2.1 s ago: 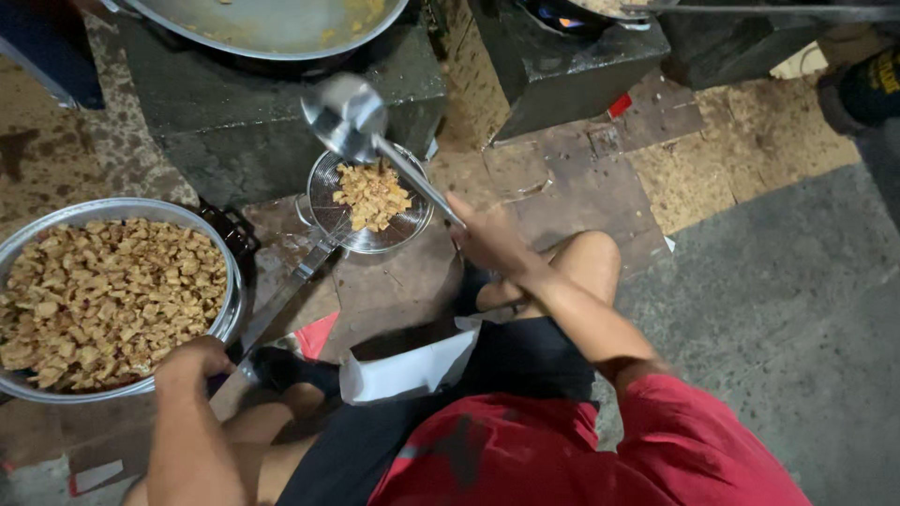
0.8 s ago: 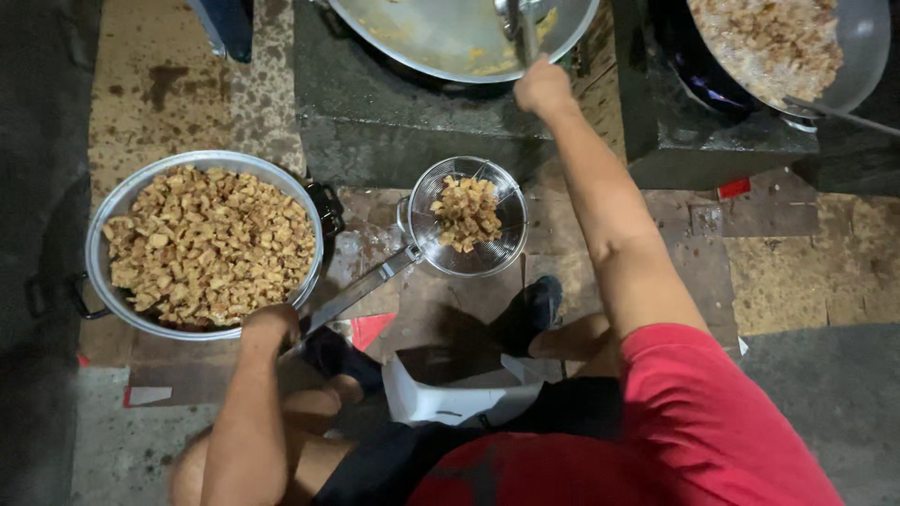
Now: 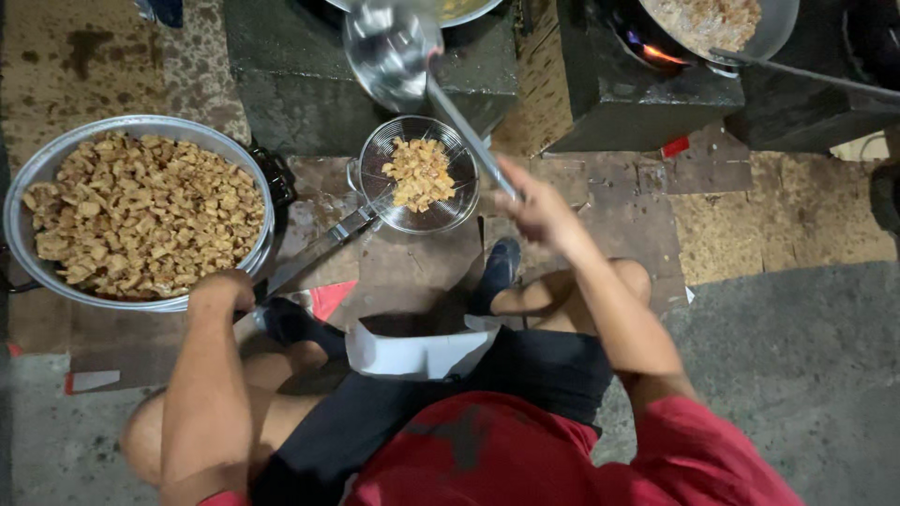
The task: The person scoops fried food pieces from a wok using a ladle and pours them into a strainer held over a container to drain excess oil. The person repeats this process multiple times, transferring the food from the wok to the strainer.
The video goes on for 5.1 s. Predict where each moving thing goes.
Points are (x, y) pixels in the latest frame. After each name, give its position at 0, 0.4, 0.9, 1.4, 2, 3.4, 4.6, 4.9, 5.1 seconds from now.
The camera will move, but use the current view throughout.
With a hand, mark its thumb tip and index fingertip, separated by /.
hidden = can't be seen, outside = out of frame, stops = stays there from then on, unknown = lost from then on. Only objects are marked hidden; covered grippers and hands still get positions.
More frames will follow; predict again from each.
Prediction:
long-handled steel ladle: (419, 77) (438, 142) (477, 75) outside outside outside outside outside outside
right hand: (501, 197)/(500, 155) (505, 251)/(503, 218) (545, 187)/(545, 198) (424, 8)/outside outside (474, 23)/outside (368, 11)/(366, 15) (390, 12)/(389, 21) (430, 47)/(437, 68)

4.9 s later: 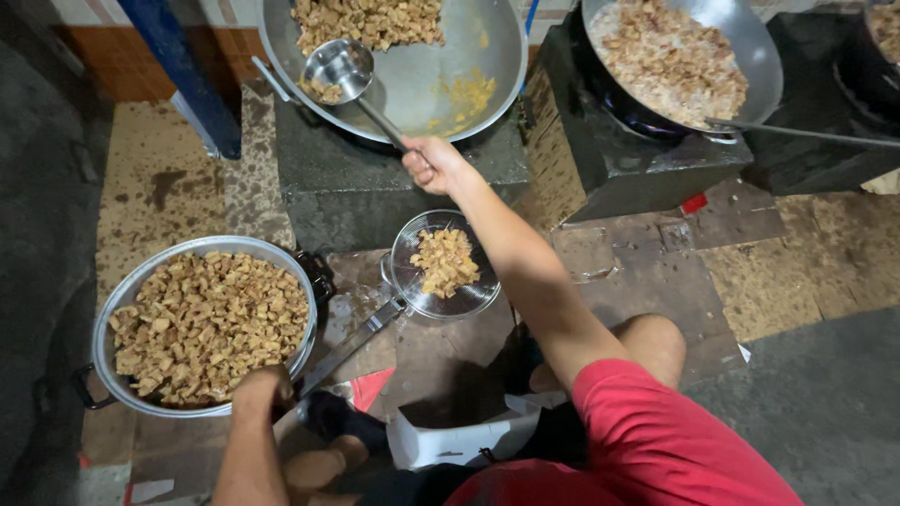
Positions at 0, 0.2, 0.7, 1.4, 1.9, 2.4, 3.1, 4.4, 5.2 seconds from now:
long-handled steel ladle: (353, 91) (382, 101) (464, 238) (492, 189) (474, 61) (401, 95) (445, 233) (402, 84) (399, 101)
left hand: (286, 404)/(280, 390) (285, 408)/(280, 392) (341, 364)/(327, 319) (384, 301)/(369, 258) (366, 294)/(343, 253) (374, 284)/(351, 244) (381, 288)/(363, 248) (370, 285)/(345, 243) (360, 291)/(332, 251)
right hand: (406, 138)/(405, 145) (442, 162)/(450, 178) (514, 333)/(513, 305) (548, 295)/(534, 306) (481, 111)/(493, 102) (461, 143)/(458, 146) (524, 345)/(518, 297) (455, 118)/(452, 126) (479, 168)/(468, 157)

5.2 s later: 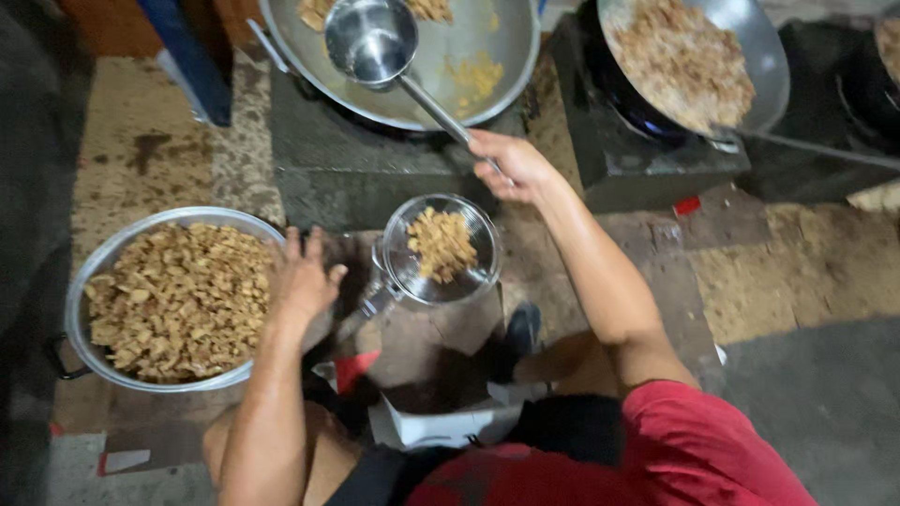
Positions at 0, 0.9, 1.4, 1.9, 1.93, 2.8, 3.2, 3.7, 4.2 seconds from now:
long-handled steel ladle: (392, 67) (457, 198) (484, 95) (433, 51) (431, 52) (419, 53) stops
left hand: (342, 269)/(314, 226) (362, 287)/(343, 243) (359, 292)/(335, 247) (348, 288)/(329, 266) (346, 286)/(329, 268) (342, 291)/(329, 290) (327, 285)/(315, 276) (234, 267)/(216, 244) (173, 277)/(160, 274)
right hand: (474, 147)/(463, 134) (512, 323)/(517, 288) (529, 232)/(528, 207) (477, 115)/(478, 93) (478, 114)/(478, 95) (530, 187)/(516, 175) (414, 208)/(402, 193) (286, 199)/(286, 219) (246, 238)/(240, 218)

